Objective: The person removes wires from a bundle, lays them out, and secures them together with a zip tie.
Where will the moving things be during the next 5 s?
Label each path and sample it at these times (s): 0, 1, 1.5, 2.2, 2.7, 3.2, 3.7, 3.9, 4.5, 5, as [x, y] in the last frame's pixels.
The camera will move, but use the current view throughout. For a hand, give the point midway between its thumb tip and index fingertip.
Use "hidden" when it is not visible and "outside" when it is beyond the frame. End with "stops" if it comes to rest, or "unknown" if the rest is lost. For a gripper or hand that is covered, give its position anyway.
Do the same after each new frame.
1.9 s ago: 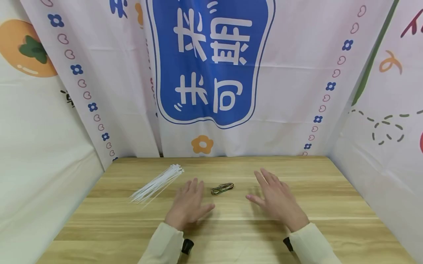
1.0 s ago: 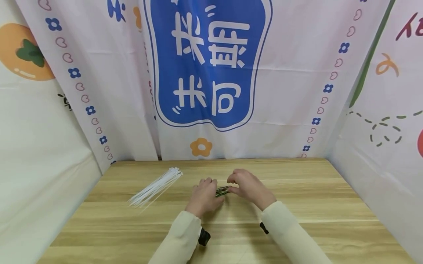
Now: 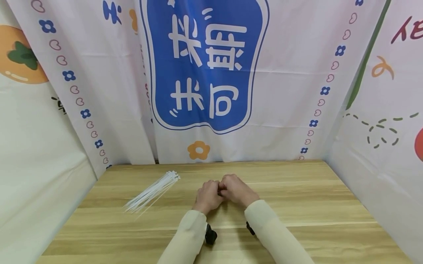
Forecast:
folded bundle of colored wires: [220, 193] [219, 198] [219, 200] [218, 202] hidden hidden hidden hidden hidden hidden
thin black wire: hidden hidden hidden hidden [226, 196] [228, 199] [228, 205] [228, 206] [225, 200] [225, 198]
left hand: [217, 194] [217, 195] [220, 201] [221, 203] [218, 206] [216, 204] [215, 207] [215, 209] [208, 204] [206, 201]
right hand: [215, 194] [213, 195] [212, 200] [214, 194] [222, 188] [228, 198] [229, 204] [234, 203] [244, 196] [249, 194]

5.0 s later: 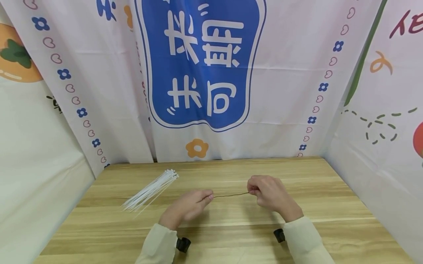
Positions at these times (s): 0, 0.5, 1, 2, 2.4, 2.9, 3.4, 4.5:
folded bundle of colored wires: hidden hidden hidden hidden hidden [196, 190] [194, 192] [182, 191]
thin black wire: [223, 196] [224, 194] [224, 193] [225, 191] [225, 190] [225, 190] [226, 190] [233, 186]
left hand: [204, 200] [202, 198] [199, 197] [196, 193] [197, 193] [196, 193] [196, 194] [184, 193]
right hand: [247, 192] [251, 189] [251, 188] [253, 187] [254, 187] [255, 187] [258, 186] [272, 182]

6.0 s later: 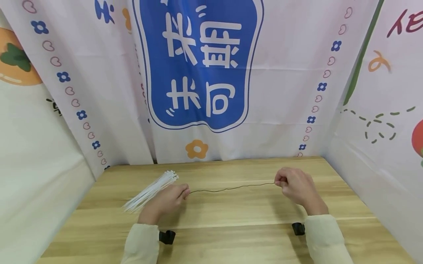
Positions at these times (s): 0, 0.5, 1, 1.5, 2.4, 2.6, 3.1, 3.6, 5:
folded bundle of colored wires: hidden [179, 194] hidden hidden hidden hidden hidden hidden [201, 207]
thin black wire: [231, 188] [233, 190] [234, 196] [232, 194] [235, 198] [235, 199] [233, 200] [233, 201] [219, 202]
left hand: [181, 194] [180, 197] [176, 198] [169, 194] [181, 198] [183, 198] [177, 197] [177, 202] [198, 208]
right hand: [271, 183] [272, 186] [275, 191] [274, 187] [271, 187] [270, 188] [270, 190] [263, 185] [221, 204]

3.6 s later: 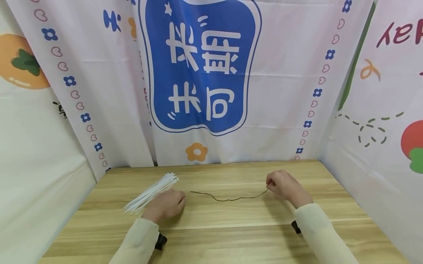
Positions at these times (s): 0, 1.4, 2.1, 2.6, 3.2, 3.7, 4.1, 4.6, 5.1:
folded bundle of colored wires: hidden [201, 206] [208, 211] [209, 210] [213, 210] hidden hidden hidden hidden
thin yellow wire: hidden hidden hidden hidden hidden [220, 200] [222, 195] [224, 192] [222, 198]
left hand: [177, 203] [198, 208] [205, 212] [207, 212] [213, 211] [206, 208] [202, 204] [194, 199] [194, 197]
right hand: [261, 187] [221, 204] [209, 211] [207, 211] [211, 210] [227, 200] [237, 193] [236, 192] [230, 202]

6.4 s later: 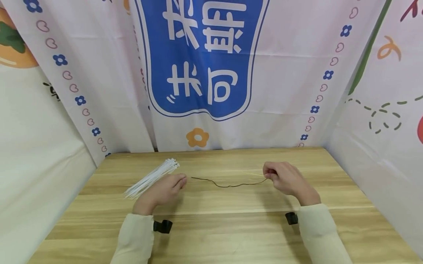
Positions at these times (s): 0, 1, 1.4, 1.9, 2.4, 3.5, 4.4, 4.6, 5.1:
thin yellow wire: [226, 176] [232, 179] [233, 186] [231, 187] [236, 187] [234, 188] [236, 185] [236, 189] [236, 189]
left hand: [179, 184] [197, 190] [191, 189] [191, 189] [192, 190] [194, 194] [192, 193] [192, 193] [196, 194]
right hand: [260, 176] [250, 180] [250, 186] [252, 186] [254, 185] [252, 187] [251, 185] [252, 182] [245, 183]

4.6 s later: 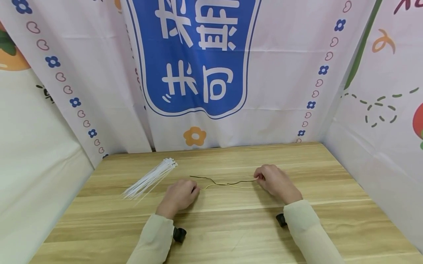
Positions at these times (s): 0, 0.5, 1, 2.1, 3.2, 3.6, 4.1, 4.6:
folded bundle of colored wires: hidden hidden [200, 189] [211, 194] [219, 195] hidden hidden hidden
left hand: [190, 192] [193, 193] [201, 193] [212, 198] [219, 198] [211, 193] [206, 193] [205, 192]
right hand: [250, 179] [243, 180] [233, 183] [211, 195] [218, 194] [234, 184] [230, 181] [229, 186]

